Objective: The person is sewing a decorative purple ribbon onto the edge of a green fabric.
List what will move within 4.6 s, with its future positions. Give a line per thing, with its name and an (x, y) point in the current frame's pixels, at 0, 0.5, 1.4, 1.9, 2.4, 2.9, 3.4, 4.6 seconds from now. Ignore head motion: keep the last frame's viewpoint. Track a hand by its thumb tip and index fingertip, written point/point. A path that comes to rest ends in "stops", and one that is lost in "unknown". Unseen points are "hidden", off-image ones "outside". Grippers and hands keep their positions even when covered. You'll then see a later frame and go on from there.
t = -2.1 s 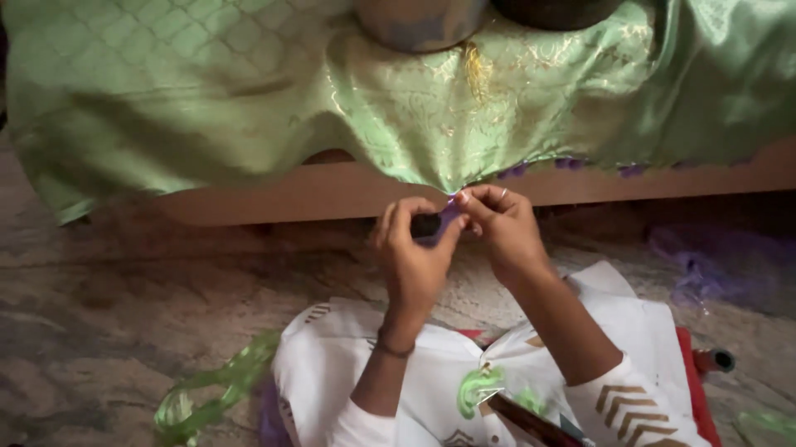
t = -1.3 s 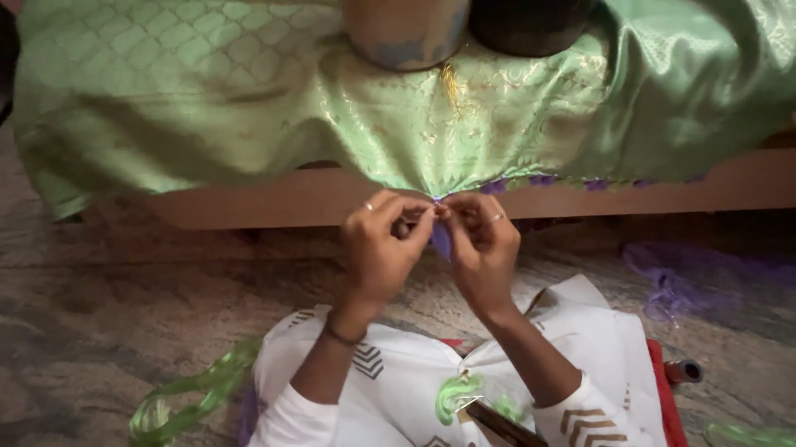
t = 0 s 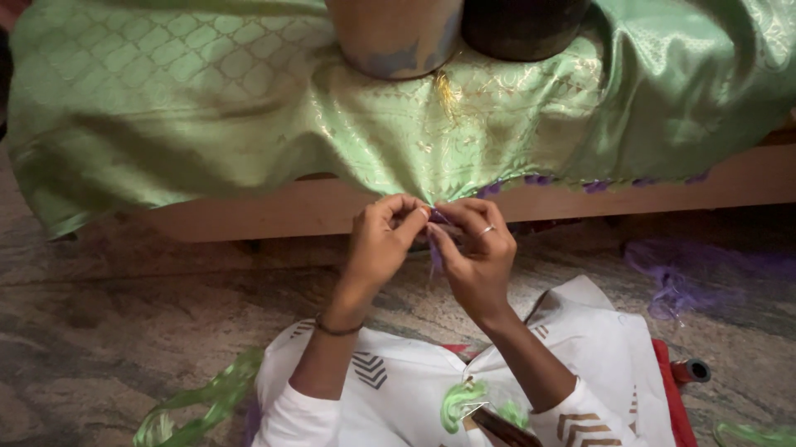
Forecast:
purple ribbon strand with needle: (435, 242) (431, 229) (433, 239) (438, 247) (439, 246) (440, 246) (452, 244) (426, 236)
left hand: (423, 209)/(425, 211) (411, 210)/(421, 220) (413, 205)/(411, 209) (442, 216)/(440, 207) (438, 213)/(431, 208) (431, 211)/(430, 209) (429, 206)/(446, 216) (411, 214)/(411, 218)
right hand: (434, 226)/(439, 205) (438, 225)/(442, 215) (454, 225)/(452, 226) (462, 214)/(460, 206) (449, 212)/(449, 203) (449, 222)/(447, 217) (473, 209)/(471, 205) unknown

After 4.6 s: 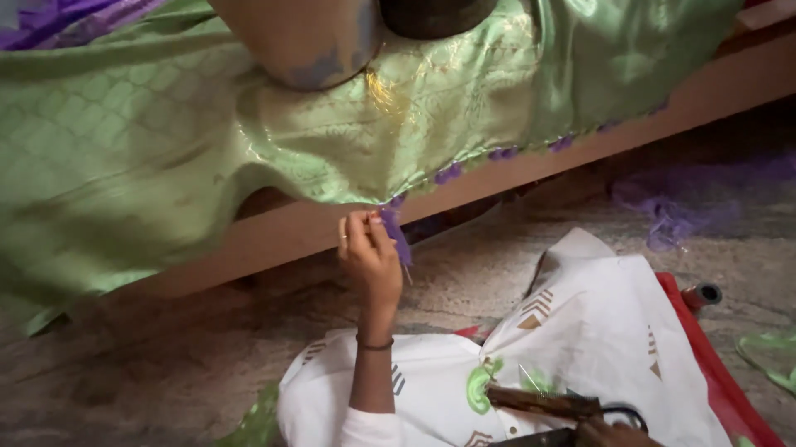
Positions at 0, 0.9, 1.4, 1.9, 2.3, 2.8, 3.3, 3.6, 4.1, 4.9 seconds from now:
purple ribbon strand with needle: (394, 235) (400, 249) (408, 255) (402, 230) (411, 251) (409, 246) (402, 224) (413, 245) (405, 259) (401, 256)
large black-handled scissors: hidden (498, 296) (495, 293) (505, 295) (497, 285) (497, 277) (515, 249) (536, 236) (530, 223) (491, 209)
left hand: (373, 216)/(375, 220) (369, 231)/(373, 232) (383, 233)/(385, 238) (396, 219)/(392, 210) (399, 229)/(401, 222) (397, 225)/(397, 218) (392, 211)/(400, 210) (392, 212)/(404, 216) (396, 229)/(409, 228) (392, 228)/(405, 229)

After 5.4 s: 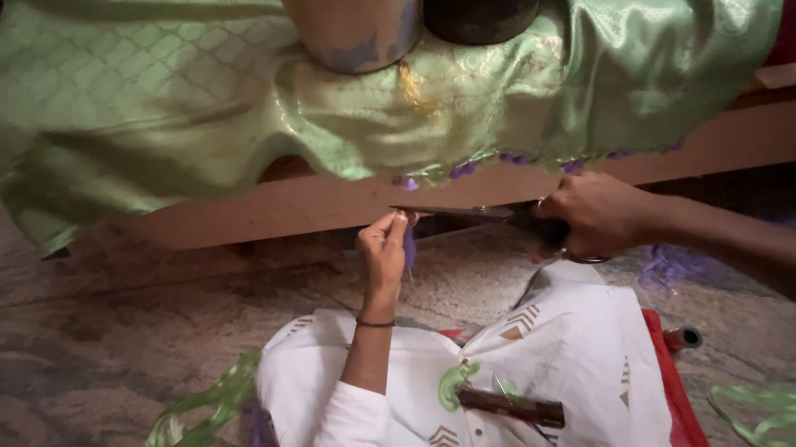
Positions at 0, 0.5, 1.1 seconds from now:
purple ribbon strand with needle: (409, 245) (410, 240) (517, 314)
left hand: (403, 216)/(414, 217) (402, 221)/(417, 220) (388, 240)/(392, 234)
right hand: (563, 248)/(549, 223) (553, 431)/(539, 420) (524, 337)/(524, 316)

